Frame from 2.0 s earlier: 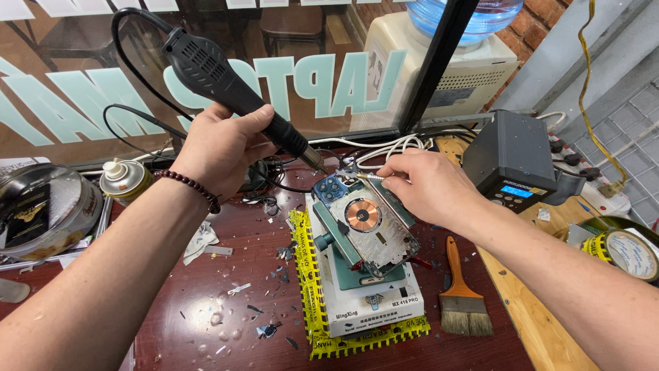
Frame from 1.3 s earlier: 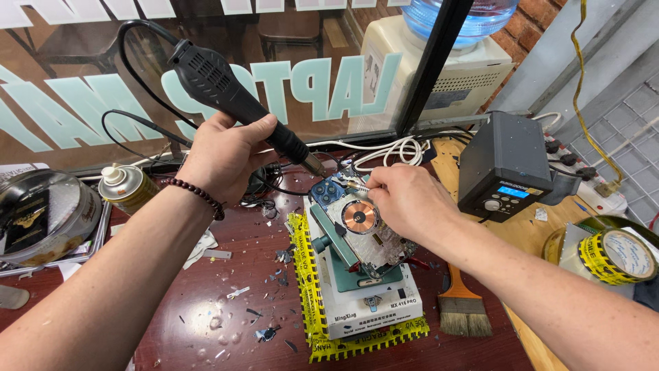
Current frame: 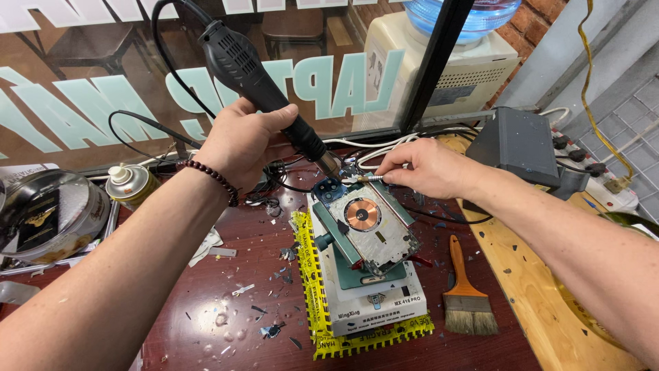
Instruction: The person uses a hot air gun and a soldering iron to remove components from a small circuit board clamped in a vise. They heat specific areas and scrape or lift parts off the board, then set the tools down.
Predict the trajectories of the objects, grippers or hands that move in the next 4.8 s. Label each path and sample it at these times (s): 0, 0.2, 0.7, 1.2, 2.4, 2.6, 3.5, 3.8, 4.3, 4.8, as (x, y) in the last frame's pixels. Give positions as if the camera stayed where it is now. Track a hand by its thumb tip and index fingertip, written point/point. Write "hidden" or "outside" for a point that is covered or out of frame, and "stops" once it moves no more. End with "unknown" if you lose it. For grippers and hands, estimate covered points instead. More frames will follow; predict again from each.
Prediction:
black hot air gun: (264, 94) (264, 93) (265, 94) (248, 98) (185, 197) (188, 197) (191, 206) (190, 208) (176, 222) (201, 222)
thin metal scraper knife: (374, 178) (373, 179) (372, 177) (372, 180) (368, 188) (368, 186) (333, 157) (326, 157) (297, 190) (379, 220)
left hand: (291, 107)/(289, 108) (292, 107)/(289, 108) (293, 106)/(290, 107) (271, 104)/(270, 106) (204, 200)/(202, 201) (207, 200)/(207, 202) (208, 210)/(209, 213) (208, 212)/(208, 216) (194, 224)/(193, 226) (215, 227)/(216, 226)
right hand: (386, 180)/(380, 174) (386, 180)/(381, 177) (384, 177)/(381, 178) (387, 184)/(383, 178) (382, 191)/(377, 184) (382, 190)/(379, 182) (336, 183)/(346, 182) (330, 184)/(336, 186) (318, 206)/(312, 198) (392, 234)/(387, 217)

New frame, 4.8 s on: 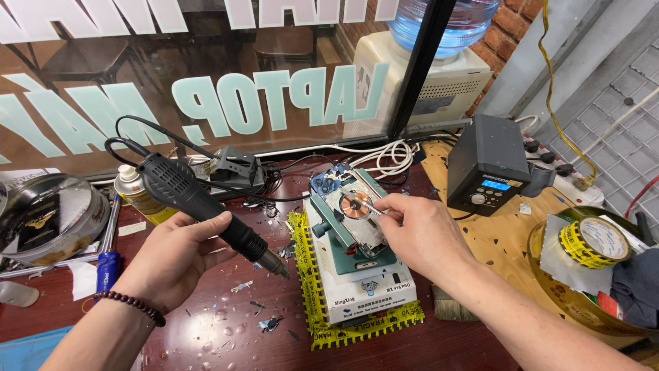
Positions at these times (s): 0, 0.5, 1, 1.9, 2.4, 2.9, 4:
black hot air gun: (208, 211) (204, 215) (209, 214) (212, 141) (243, 116) (205, 166) (203, 185)
thin metal scraper knife: (371, 207) (366, 207) (364, 204) (365, 205) (365, 204) (361, 193) (347, 217)
left hand: (221, 216)/(222, 216) (221, 221)/(218, 220) (224, 219)/(222, 220) (231, 143)/(234, 144) (267, 125)/(261, 124) (222, 175)/(220, 172) (220, 190)/(218, 191)
right hand: (382, 219)/(378, 205) (379, 217)/(373, 206) (377, 212)/(372, 206) (378, 212)/(373, 206) (380, 214)/(377, 211) (374, 201)/(372, 195) (355, 230)/(353, 226)

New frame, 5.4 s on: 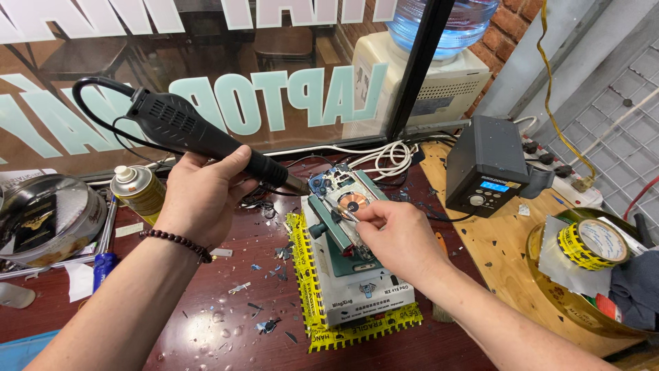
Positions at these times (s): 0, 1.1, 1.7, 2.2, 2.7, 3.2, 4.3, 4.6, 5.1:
black hot air gun: (216, 142) (229, 141) (210, 162) (189, 194) (189, 199) (212, 195) (196, 213) (202, 204) (212, 194)
thin metal scraper knife: (348, 214) (337, 212) (341, 206) (345, 218) (379, 192) (433, 238) (369, 154) (399, 174) (422, 219)
left hand: (243, 149)/(237, 145) (253, 150)/(247, 148) (233, 172)/(230, 167) (212, 200)/(207, 197) (210, 207)/(208, 203) (232, 201)/(228, 198) (222, 217)/(219, 215) (224, 211)/(221, 209) (232, 201)/(228, 199)
right hand: (363, 228)/(359, 219) (346, 223)/(344, 220) (348, 219)/(347, 216) (356, 227)/(353, 217) (389, 206)/(390, 206) (415, 257)/(421, 257) (365, 168)/(364, 173) (394, 191)/(394, 199) (400, 228)/(405, 232)

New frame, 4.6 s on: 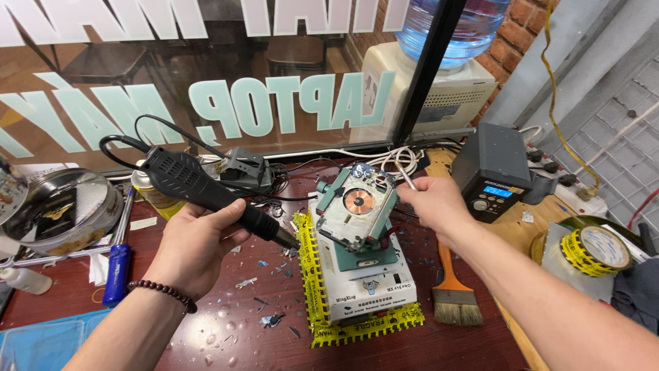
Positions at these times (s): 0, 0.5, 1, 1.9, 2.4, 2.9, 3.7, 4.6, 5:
black hot air gun: (218, 196) (228, 187) (221, 179) (275, 211) (308, 164) (341, 136) (353, 125) stops
thin metal scraper knife: (405, 175) (425, 218) (426, 219) (427, 234) (426, 235) (418, 229) (417, 221) (417, 225) (417, 218)
left hand: (238, 203)/(235, 201) (246, 194)/(242, 192) (241, 190)/(240, 186) (288, 221)/(290, 220) (329, 177)/(325, 173) (363, 150)/(358, 146) (373, 141)/(367, 134) (376, 140)/(371, 134) (375, 139)/(373, 135)
right hand: (400, 191)/(399, 199) (405, 226)/(409, 231) (415, 234)/(412, 223) (436, 250)/(433, 245) (429, 249)/(425, 247) (417, 240)/(418, 238) (420, 234)/(417, 221) (422, 230)/(416, 221) (423, 226)/(418, 217)

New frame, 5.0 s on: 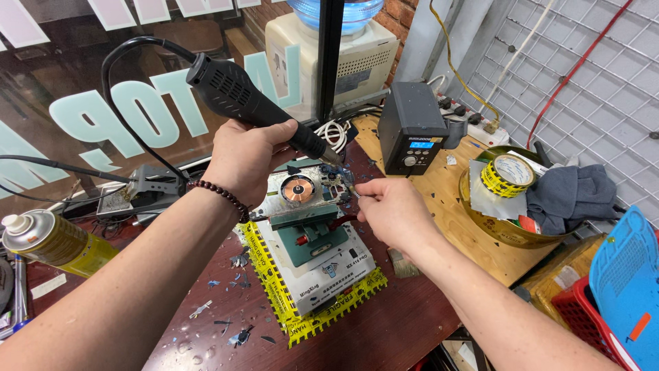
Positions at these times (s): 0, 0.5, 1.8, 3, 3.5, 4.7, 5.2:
right hand: (362, 199)/(356, 191) (365, 199)/(358, 190) (373, 203)/(360, 190) (373, 198)/(363, 184) (371, 206)/(366, 194) (348, 205)/(347, 195) (364, 204)/(361, 191)

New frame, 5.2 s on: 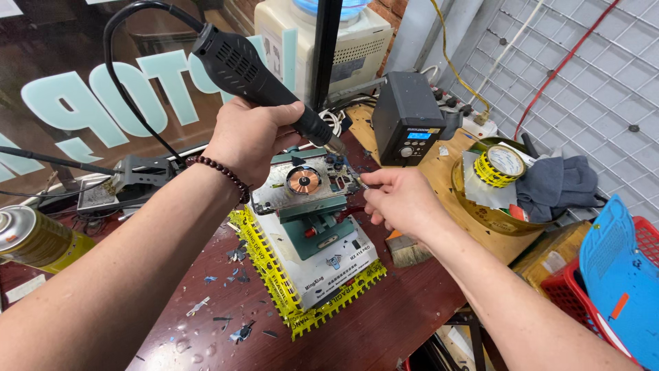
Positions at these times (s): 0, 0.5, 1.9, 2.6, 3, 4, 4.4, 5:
right hand: (370, 196)/(365, 183) (371, 191)/(366, 179) (376, 195)/(364, 186) (380, 185)/(372, 176) (374, 189)/(365, 180) (377, 189)/(364, 184) (376, 189)/(365, 184) (373, 184)/(364, 177)

